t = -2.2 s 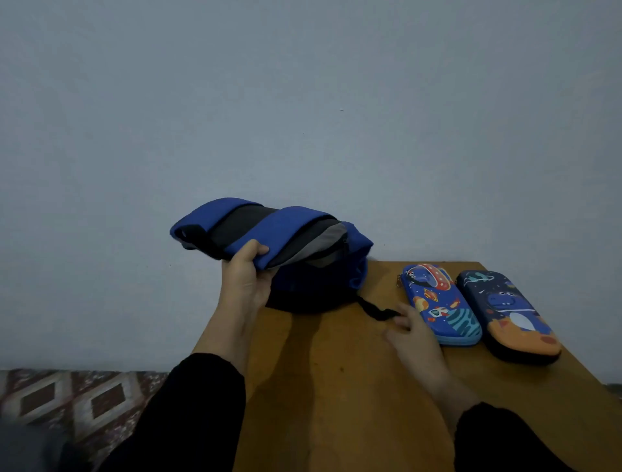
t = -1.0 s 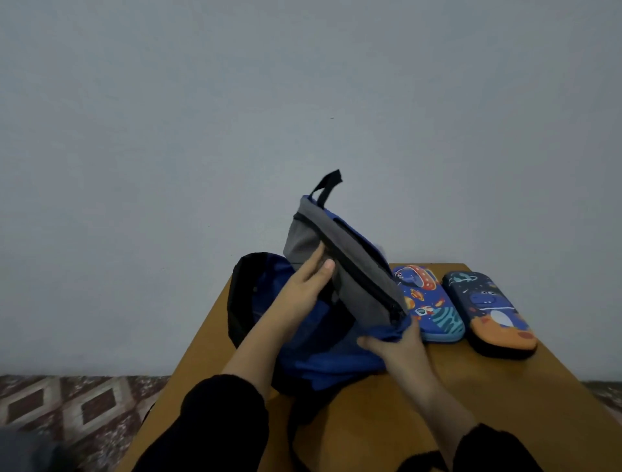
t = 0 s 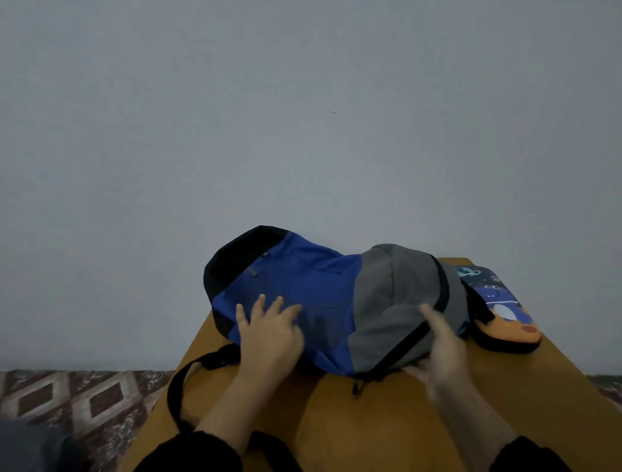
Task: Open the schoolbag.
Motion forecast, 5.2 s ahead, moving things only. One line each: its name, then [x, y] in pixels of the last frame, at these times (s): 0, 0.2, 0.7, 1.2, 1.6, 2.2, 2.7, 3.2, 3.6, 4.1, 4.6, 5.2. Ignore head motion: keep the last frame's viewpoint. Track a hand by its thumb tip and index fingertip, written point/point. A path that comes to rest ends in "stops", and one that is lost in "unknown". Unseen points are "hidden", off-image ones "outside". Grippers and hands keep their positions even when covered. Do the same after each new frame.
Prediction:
blue and gray backpack: [330, 304] [330, 306] [312, 318] [317, 322] [328, 328] [328, 326] [336, 331] stops
left hand: [292, 318]/[298, 295] [315, 339]/[304, 321] [286, 315]/[270, 298] [306, 337]/[297, 317] [298, 330]/[297, 310] [255, 353]/[253, 322] [249, 358]/[262, 332] [255, 355]/[255, 327] [233, 359]/[237, 370] [257, 387]/[251, 397] [251, 379]/[257, 392] [250, 375]/[240, 382]
right hand: [417, 305]/[428, 316] [437, 313]/[450, 316] [353, 407]/[358, 453] [365, 352]/[366, 329] [372, 348]/[373, 341] [377, 347]/[389, 322] [372, 363]/[391, 337] [372, 362]/[387, 339] [255, 398]/[260, 359] [290, 364]/[284, 358] [251, 396]/[259, 386] [249, 392]/[253, 391]

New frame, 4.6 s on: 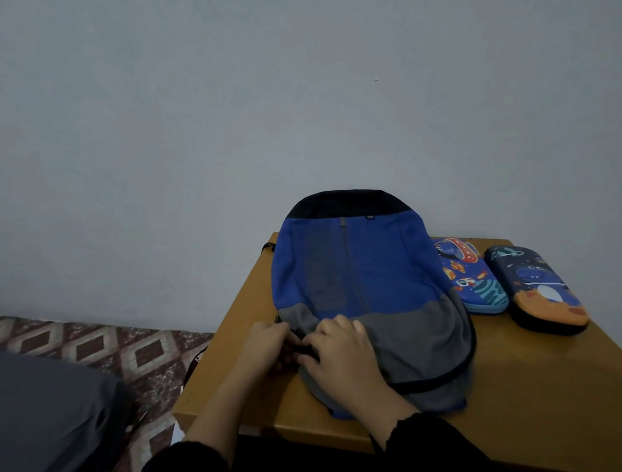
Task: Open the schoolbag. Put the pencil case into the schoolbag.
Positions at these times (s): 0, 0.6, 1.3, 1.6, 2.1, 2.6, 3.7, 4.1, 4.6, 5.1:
blue and gray backpack: [369, 300] [369, 300] [369, 300] [368, 300] [365, 302] [368, 302] [360, 309] [365, 315] [372, 317] [364, 314]
left hand: [291, 337]/[297, 350] [289, 335]/[281, 339] [287, 322]/[289, 338] [351, 365]/[354, 338] [342, 356]/[338, 356] [423, 391]/[418, 334] [435, 401]/[426, 391] [360, 305]/[362, 308] [369, 294]/[367, 208] [340, 285]/[335, 288]
right hand: [293, 352]/[300, 344] [292, 348]/[294, 348] [360, 393]/[364, 388] [365, 376]/[361, 378] [418, 369]/[406, 375] [464, 365]/[462, 367] [460, 298]/[451, 298] [479, 305]/[480, 309] [486, 289]/[485, 296] [469, 284]/[478, 298]

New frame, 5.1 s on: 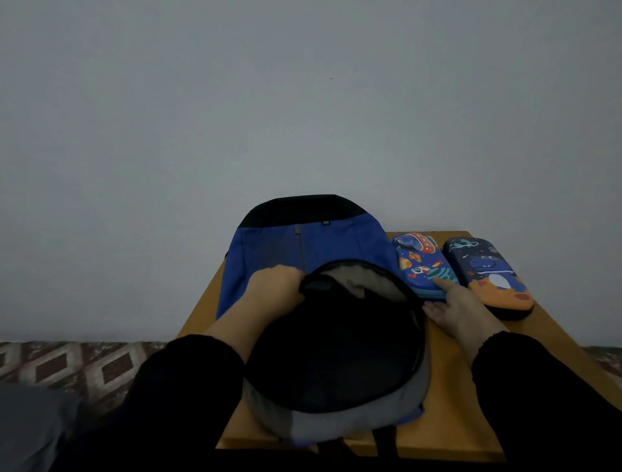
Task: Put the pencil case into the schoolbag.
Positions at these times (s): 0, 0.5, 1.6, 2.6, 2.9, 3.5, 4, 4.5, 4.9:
blue space-print pencil case: [425, 266] [431, 276] [345, 336] [345, 299] [342, 302] [352, 292] stops
left hand: [298, 286]/[293, 289] [286, 229]/[286, 213] [291, 228]/[303, 215] [271, 241]/[286, 233] [274, 245]/[291, 251] [281, 247]/[303, 229] [285, 257]/[309, 225] [287, 260]/[309, 229] [290, 261]/[312, 229]
right hand: [425, 277]/[436, 289] [443, 285]/[449, 292] [401, 347]/[385, 343] [354, 314]/[377, 301] [333, 332]/[353, 292] [380, 287]/[388, 274] [474, 285]/[511, 283] [460, 293]/[509, 281] [460, 296]/[504, 283]

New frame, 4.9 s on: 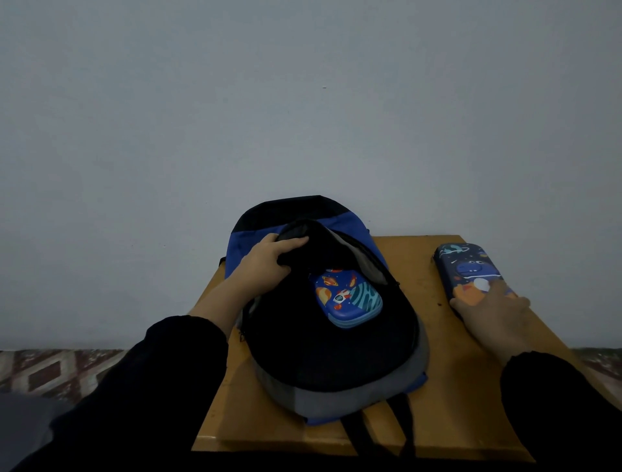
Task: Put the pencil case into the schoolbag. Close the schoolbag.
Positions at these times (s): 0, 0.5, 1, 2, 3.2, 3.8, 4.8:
navy and orange dinosaur pencil case: [473, 279] [470, 284] [442, 272] [304, 313] [299, 316] hidden hidden
left hand: [285, 266]/[306, 234] [286, 267]/[307, 234] [282, 263]/[305, 232] [269, 255]/[296, 223] [290, 298]/[308, 297] [352, 317]/[361, 323] [348, 352]/[352, 292]
right hand: [450, 299]/[492, 285] [452, 283]/[478, 305] [460, 279]/[463, 285] [319, 317]/[325, 320] [334, 331]/[344, 312] [424, 291]/[423, 281] [429, 306]/[439, 323]

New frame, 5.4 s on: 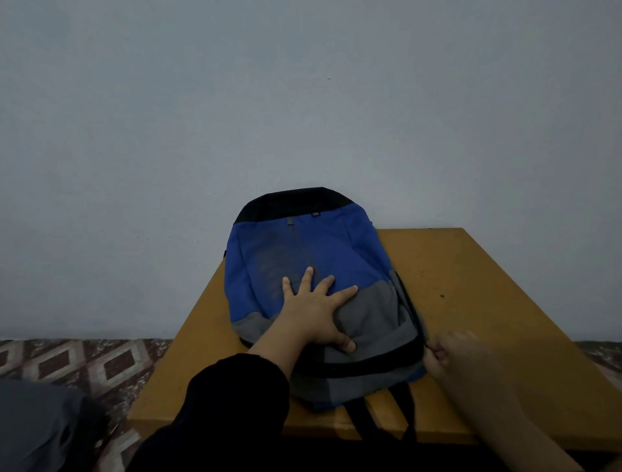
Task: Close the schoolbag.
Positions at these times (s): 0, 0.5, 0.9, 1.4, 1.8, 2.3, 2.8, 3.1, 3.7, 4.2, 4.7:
blue and gray backpack: [319, 295] [317, 292] [321, 291] [321, 291] [320, 291] [323, 291] [324, 292] [327, 291] [339, 284] [344, 280] [369, 283]
left hand: [357, 345]/[356, 282] [400, 327]/[404, 312] [412, 337]/[414, 331] [412, 335]/[408, 342] [410, 341]/[403, 355] [346, 356]/[333, 370] [336, 356]/[328, 365] [331, 352]/[323, 360] [290, 332]/[290, 340] [307, 336]/[302, 342] [308, 285]/[294, 257]
right hand: [430, 371]/[434, 368] [421, 352]/[421, 341] [426, 354]/[417, 347] [435, 329]/[425, 336] [416, 321]/[420, 340] [434, 317]/[436, 333] [346, 371]/[336, 364] [365, 363]/[360, 370] [357, 352]/[360, 347] [370, 354]/[370, 356] [442, 317]/[456, 353]

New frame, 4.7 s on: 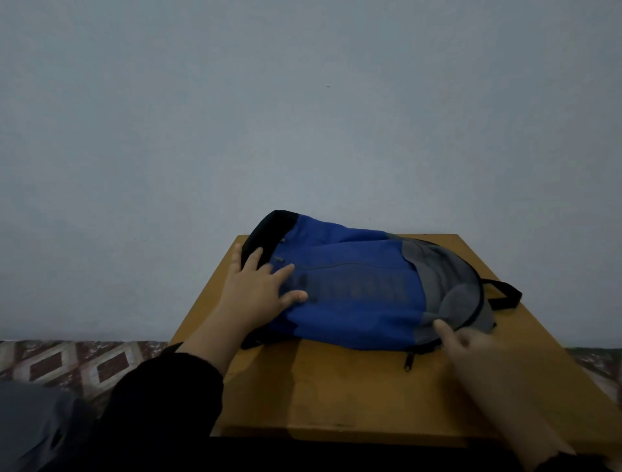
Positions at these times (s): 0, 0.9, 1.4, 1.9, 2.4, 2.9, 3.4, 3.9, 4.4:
blue and gray backpack: [364, 287] [340, 319] [348, 312] [349, 305] [338, 205] [335, 217] [334, 202] [328, 179] [331, 191]
left hand: [305, 288]/[291, 261] [344, 277]/[335, 290] [307, 258]/[284, 259] [303, 262]/[295, 259] [279, 202]/[275, 186] [296, 228]/[279, 200] [300, 208]/[287, 185] [299, 186]/[285, 167] [286, 232]/[281, 219]
right hand: [435, 322]/[448, 357] [420, 299]/[418, 301] [393, 260]/[400, 280] [386, 241]/[392, 246] [389, 175]/[401, 159] [370, 230]/[378, 207] [363, 211]/[368, 199] [364, 171]/[366, 168] [371, 207]/[373, 204]

